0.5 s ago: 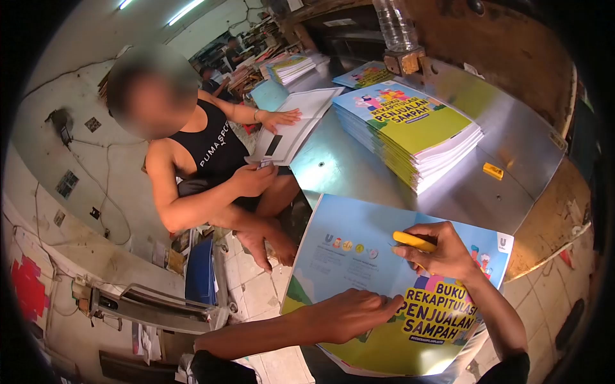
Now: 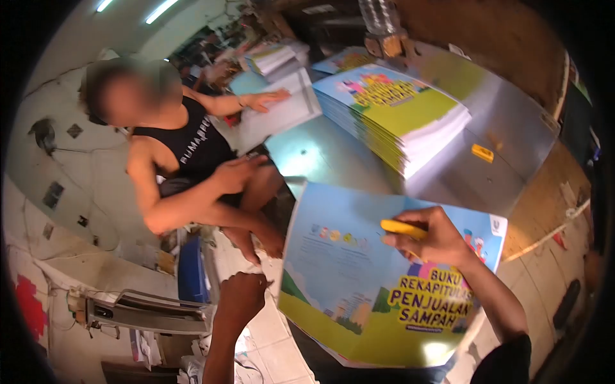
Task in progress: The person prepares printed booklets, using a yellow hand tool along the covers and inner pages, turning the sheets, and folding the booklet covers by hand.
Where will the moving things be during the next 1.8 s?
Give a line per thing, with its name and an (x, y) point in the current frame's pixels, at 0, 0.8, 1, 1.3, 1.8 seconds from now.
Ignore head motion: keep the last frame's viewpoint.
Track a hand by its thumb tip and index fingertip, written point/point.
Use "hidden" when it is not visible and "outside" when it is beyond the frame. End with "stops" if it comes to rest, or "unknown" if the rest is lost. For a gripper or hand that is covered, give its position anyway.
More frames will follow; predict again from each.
yellow hand tool: (404, 229) (416, 246) (412, 245) (407, 250) (415, 214)
left hand: (269, 285)/(259, 287) (382, 278)/(369, 244) (380, 277)/(368, 243) (381, 276)/(370, 242) (384, 279)/(371, 241)
right hand: (387, 240)/(388, 234) (418, 259)/(401, 239) (416, 252)/(397, 234) (415, 258)/(396, 237) (401, 217)/(405, 207)

